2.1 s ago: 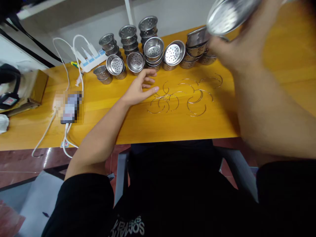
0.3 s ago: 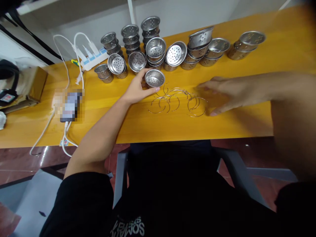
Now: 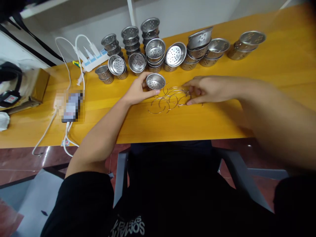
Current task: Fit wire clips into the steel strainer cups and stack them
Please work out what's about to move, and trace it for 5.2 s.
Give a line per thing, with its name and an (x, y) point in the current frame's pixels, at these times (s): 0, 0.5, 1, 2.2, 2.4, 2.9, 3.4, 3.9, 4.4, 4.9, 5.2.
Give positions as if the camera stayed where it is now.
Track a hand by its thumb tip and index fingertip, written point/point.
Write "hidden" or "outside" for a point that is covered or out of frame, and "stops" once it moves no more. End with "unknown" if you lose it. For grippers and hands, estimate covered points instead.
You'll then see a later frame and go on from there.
pile of curved wire clips: (170, 99) (162, 103) stops
curved wire clip: hidden hidden (171, 90) (170, 71) (164, 75) (162, 77) (162, 78) (159, 82) (158, 84) hidden hidden
left hand: (157, 94)/(155, 76) (160, 98)/(157, 80) (158, 98)/(156, 77) (157, 93)/(152, 73) (160, 95)/(155, 73) (162, 96)/(156, 74) (164, 99)/(156, 75) (160, 94)/(158, 77) (160, 97)/(157, 76) (159, 94)/(154, 73) (159, 94)/(156, 71)
right hand: (186, 106)/(182, 94) (171, 95)/(172, 93) (172, 90)/(175, 89) (163, 73)/(168, 73) (157, 77)/(159, 74) (155, 78)/(160, 77) (155, 79)/(159, 78) (160, 87)/(162, 82) (158, 89)/(164, 83) (159, 78)/(161, 77) (158, 90)/(157, 85)

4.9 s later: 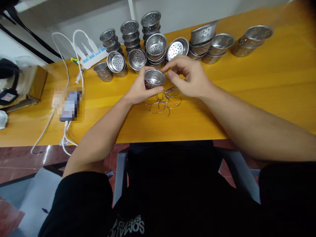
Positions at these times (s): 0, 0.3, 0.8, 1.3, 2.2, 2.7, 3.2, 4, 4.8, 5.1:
perforated steel strainer cup: (155, 78) (154, 79) (121, 68) (91, 59) (95, 63) (86, 61) (91, 58) (98, 57) (97, 57) (93, 63)
right hand: (160, 76)/(162, 75) (159, 88)/(157, 83) (162, 78)/(163, 64) (168, 76)/(164, 72) (163, 80)/(163, 76) (163, 83)/(164, 77) (163, 83)/(163, 78) (163, 85)/(163, 79) stops

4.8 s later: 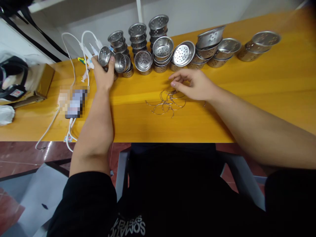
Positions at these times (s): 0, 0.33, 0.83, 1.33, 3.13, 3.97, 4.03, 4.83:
perforated steel strainer cup: (105, 57) (100, 63) (103, 63) stops
perforated steel strainer cup: (265, 40) (265, 40) (265, 40) (265, 40) (263, 11) (156, 74) stops
left hand: (112, 55)/(101, 58) (104, 62)/(95, 61) (109, 67)/(96, 63) (99, 54)/(86, 51) (153, 81)/(151, 69) (159, 89)/(153, 63) (159, 89)/(153, 63) (156, 90)/(152, 63)
right hand: (167, 87)/(167, 82) (167, 87)/(166, 82) (166, 87)/(166, 84) (167, 87)/(167, 83) (231, 13)/outside (174, 104)/(175, 90) (174, 104)/(175, 91) (177, 91)/(178, 91)

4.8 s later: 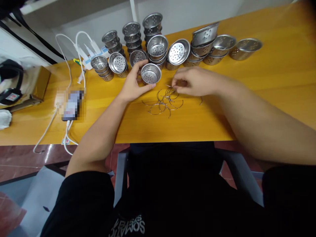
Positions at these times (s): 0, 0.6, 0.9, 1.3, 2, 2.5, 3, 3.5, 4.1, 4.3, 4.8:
perforated steel strainer cup: (151, 74) (150, 73) (149, 76) (143, 74) (143, 74) (148, 72) (158, 78) (160, 78) (158, 81) stops
curved wire clip: (171, 88) (176, 72) (182, 62) (177, 64) (176, 64) (176, 64) (164, 73) (164, 74) (162, 80) (163, 82) (161, 83)
left hand: (153, 90)/(148, 62) (150, 90)/(148, 63) (152, 93)/(149, 66) (152, 89)/(146, 65) (152, 90)/(145, 63) (154, 89)/(149, 63) (167, 92)/(159, 66) (167, 94)/(158, 67) (164, 93)/(162, 74) (165, 94)/(162, 73) (163, 94)/(162, 72)
right hand: (173, 90)/(174, 90) (170, 79)/(177, 76) (170, 70)/(180, 66) (168, 73)/(178, 68) (168, 71)/(179, 67) (168, 70)/(177, 67) (156, 75)/(158, 70) (156, 74)/(164, 72) (163, 89)/(165, 78) (164, 89)/(168, 80) (161, 91)/(168, 81)

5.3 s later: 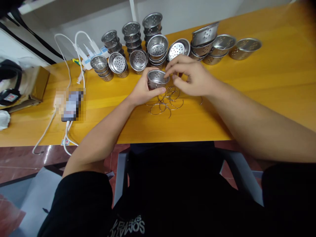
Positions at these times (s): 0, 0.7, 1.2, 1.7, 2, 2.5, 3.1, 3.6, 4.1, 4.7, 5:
perforated steel strainer cup: (157, 79) (159, 79) (160, 73) (233, 27) (228, 33) stops
perforated steel strainer cup: (245, 48) (245, 48) (245, 48) (245, 48) hidden hidden hidden (246, 44) (228, 21) (156, 76) (157, 75)
left hand: (162, 91)/(159, 70) (161, 93)/(159, 70) (159, 93)/(157, 66) (158, 90)/(157, 70) (159, 90)/(158, 73) (158, 91)/(159, 74) (158, 92)/(159, 75) (158, 92)/(159, 75) (158, 90)/(159, 69) (160, 92)/(155, 66) (158, 90)/(153, 66)
right hand: (163, 88)/(164, 81) (161, 95)/(155, 87) (164, 86)/(166, 77) (228, 40)/(234, 35) (226, 44)/(230, 41) (216, 51)/(229, 45) (215, 52)/(225, 41) (220, 58)/(252, 31) (192, 53)/(221, 4) (163, 95)/(159, 75) (168, 97)/(167, 94)

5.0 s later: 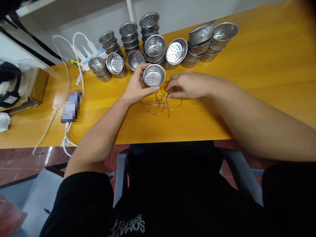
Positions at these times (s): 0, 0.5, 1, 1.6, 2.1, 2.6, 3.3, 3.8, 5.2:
perforated steel strainer cup: (154, 76) (151, 76) (146, 76) (155, 78) (158, 80) (159, 80) (160, 81) (157, 82) (155, 79)
curved wire clip: hidden (168, 91) (170, 84) (164, 72) (162, 74) (162, 76) (162, 76) (161, 82) hidden
left hand: (157, 90)/(152, 66) (156, 90)/(153, 66) (156, 90)/(148, 66) (158, 94)/(153, 67) (160, 93)/(156, 68) (161, 92)/(157, 68) (165, 97)/(159, 71) (160, 97)/(159, 73) (158, 94)/(155, 68)
right hand: (167, 97)/(166, 94) (168, 94)/(167, 94) (168, 87)/(169, 84) (159, 75)/(161, 75) (155, 76)/(163, 75) (155, 78)/(163, 77) (153, 77)/(160, 75) (157, 88)/(167, 78) (160, 92)/(156, 85)

